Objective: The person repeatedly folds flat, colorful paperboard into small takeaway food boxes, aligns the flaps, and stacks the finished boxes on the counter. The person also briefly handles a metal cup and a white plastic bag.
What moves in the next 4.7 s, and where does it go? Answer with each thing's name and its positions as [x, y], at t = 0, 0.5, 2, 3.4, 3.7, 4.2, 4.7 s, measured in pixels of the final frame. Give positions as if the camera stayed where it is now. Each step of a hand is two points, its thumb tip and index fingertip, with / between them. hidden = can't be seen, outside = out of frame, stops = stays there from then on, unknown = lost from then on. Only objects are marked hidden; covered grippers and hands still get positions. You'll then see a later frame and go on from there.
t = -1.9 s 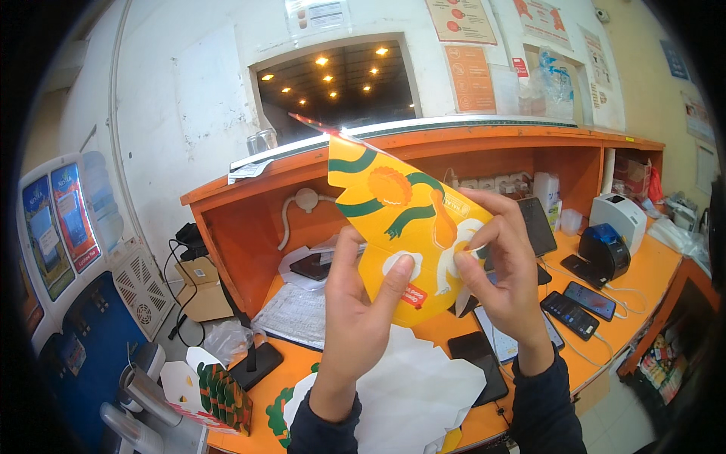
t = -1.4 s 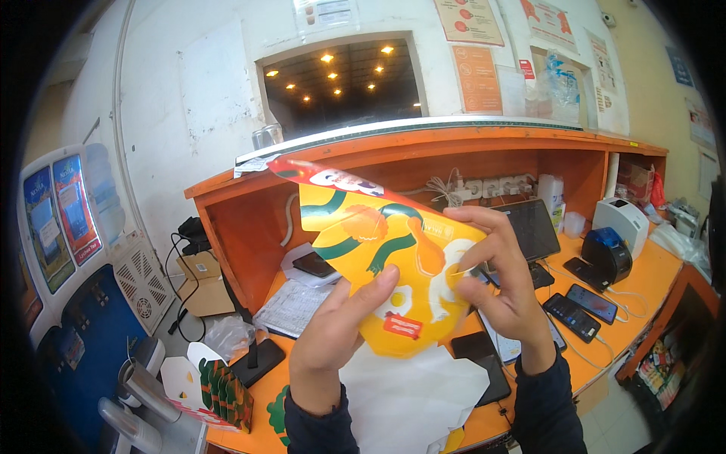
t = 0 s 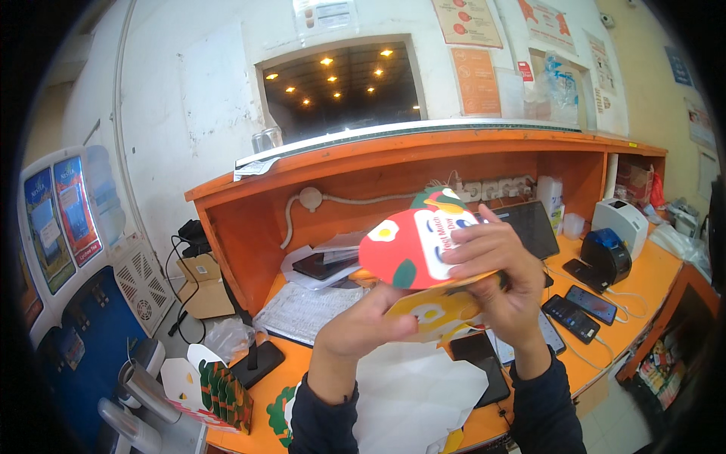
colorful paperboard takeaway box: [431, 263] [430, 286] [406, 270] [432, 261] [429, 275] [393, 252] [394, 259]
left hand: [412, 322]/[439, 275] [433, 288]/[424, 263] [418, 273]/[410, 258] [428, 317]/[432, 278] [422, 326]/[434, 297] [366, 243]/[391, 221] [383, 266]/[390, 244]
right hand: [462, 285]/[454, 269] [476, 261]/[466, 245] [446, 271]/[430, 227] [437, 284]/[469, 187] [433, 299]/[433, 232] [440, 303]/[433, 292] [447, 327]/[451, 297]

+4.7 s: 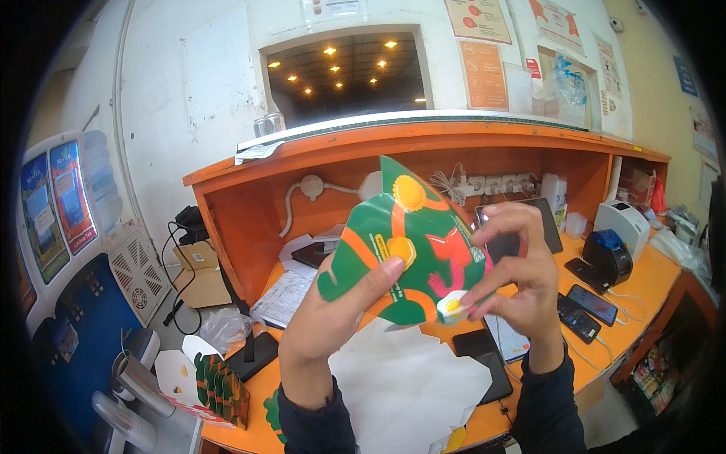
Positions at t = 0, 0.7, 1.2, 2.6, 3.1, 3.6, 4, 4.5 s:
colorful paperboard takeaway box: [408, 250] [411, 218] [413, 218] [412, 237] [450, 270] [458, 278] [445, 286] [447, 282]
left hand: [398, 257]/[403, 234] [432, 255]/[429, 234] [422, 271]/[423, 241] [452, 276]/[452, 247] [472, 358]/[479, 309] [455, 288]/[460, 273] [441, 268]/[447, 276] [447, 271]/[451, 264]
right hand: [460, 323]/[466, 292] [457, 259]/[474, 259] [454, 251]/[477, 243] [482, 250]/[461, 214] [465, 315]/[469, 278] [509, 238]/[512, 224] [486, 260]/[467, 260] [474, 263]/[471, 240]

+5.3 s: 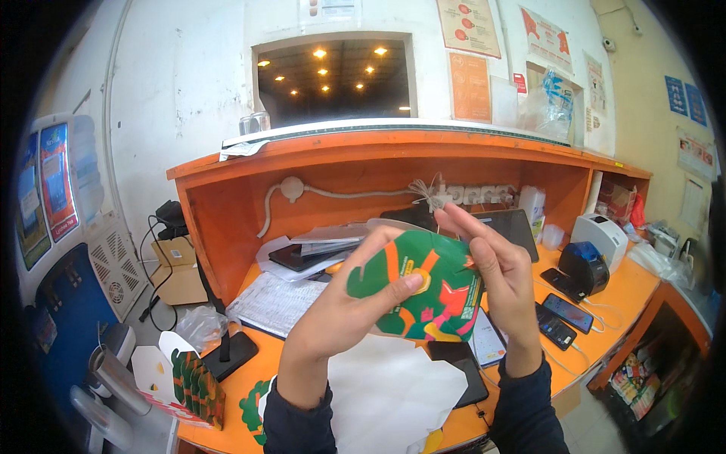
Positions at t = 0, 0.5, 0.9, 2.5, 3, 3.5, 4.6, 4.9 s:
colorful paperboard takeaway box: [420, 284] [412, 274] [394, 286] [393, 294] stops
metal cup with straw: [117, 380] [117, 380] [117, 380] [117, 380] [122, 378] outside outside outside
left hand: [422, 272]/[420, 248] [428, 310]/[431, 284] [408, 297]/[407, 265] [133, 376]/[94, 355] [127, 363]/[93, 374] outside outside outside
right hand: [466, 245]/[443, 218] [461, 282]/[455, 240] [538, 256]/[531, 220] unknown

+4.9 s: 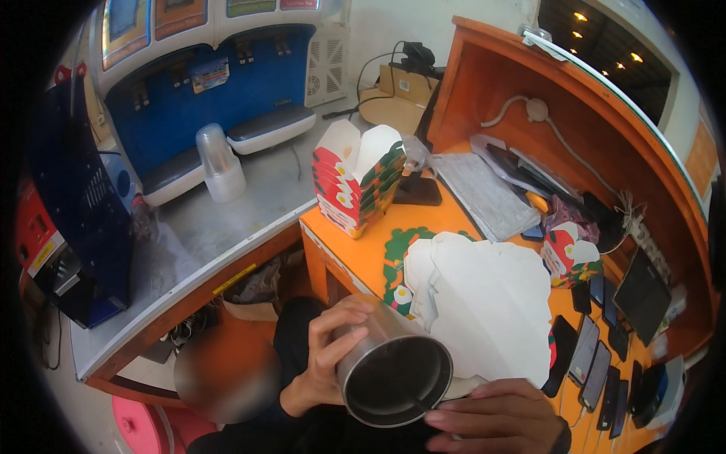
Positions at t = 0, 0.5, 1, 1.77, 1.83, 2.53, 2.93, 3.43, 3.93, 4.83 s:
metal cup with straw: [389, 368] [395, 379] [392, 385] [393, 385] [393, 385] [395, 385] [376, 371] [250, 186] [257, 160] [271, 165]
left hand: [398, 379]/[363, 333] [402, 386]/[369, 342] [398, 392]/[360, 349] [399, 391]/[364, 351] unknown
right hand: [441, 452]/[434, 439] [428, 452]/[425, 435] outside/[432, 442] [415, 451]/[432, 440] [414, 450]/[433, 441] [413, 451]/[432, 442] [423, 437]/[419, 425] [498, 361]/[519, 318] [475, 397]/[474, 346] [458, 370]/[454, 355]

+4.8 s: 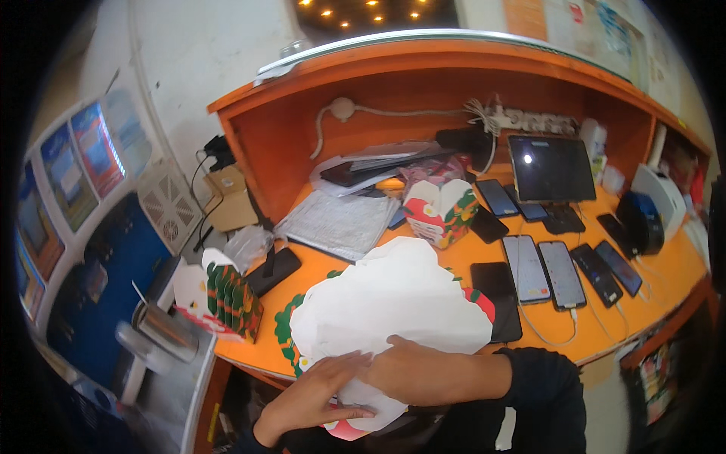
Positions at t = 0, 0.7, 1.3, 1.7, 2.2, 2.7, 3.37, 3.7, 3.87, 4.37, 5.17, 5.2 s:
colorful paperboard box blank: [391, 312] [365, 182] [364, 287] [360, 303] [353, 316] [277, 307] [275, 315] [256, 309] [248, 312] [252, 315] [264, 332] [266, 332]
left hand: [369, 415]/[368, 363] [240, 351]/[241, 295] [288, 390]/[294, 312] [298, 380]/[313, 324] [254, 370]/[292, 305] [268, 358]/[252, 318] [291, 365]/[260, 331] [288, 363]/[259, 333] [293, 363]/[264, 336] [310, 367]/[293, 338] [297, 366]/[284, 328] [291, 361]/[276, 324]
right hand: [394, 390]/[381, 380] [392, 285]/[424, 141] [336, 350]/[308, 261] [335, 342]/[311, 260] [346, 348]/[337, 320] [356, 361]/[352, 330] [352, 354]/[369, 328] [344, 329]/[357, 315] [341, 332]/[353, 316] [340, 340]/[350, 317] [331, 327]/[311, 272] [331, 324]/[313, 270]

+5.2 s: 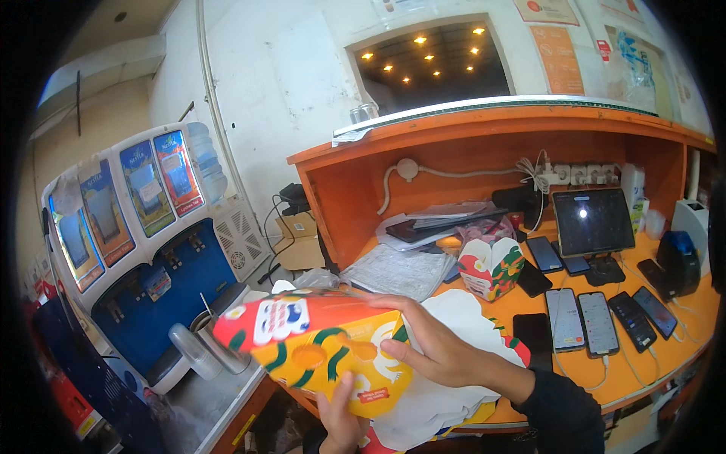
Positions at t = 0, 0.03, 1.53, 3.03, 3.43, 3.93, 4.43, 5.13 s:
colorful paperboard box blank: [329, 343] [331, 343] [385, 357] [375, 351] [375, 328] [365, 350] [427, 358] outside
left hand: [347, 380]/[342, 350] [343, 374]/[336, 346] [374, 363]/[365, 336] [374, 366]/[365, 348] [366, 379]/[361, 338] [316, 389]/[323, 357] outside/[442, 449] outside
right hand: [384, 347]/[374, 304] [384, 345]/[376, 302] [408, 350]/[387, 341] [395, 344]/[380, 325] [401, 344]/[388, 336] [375, 377]/[347, 332] outside/[422, 428] outside

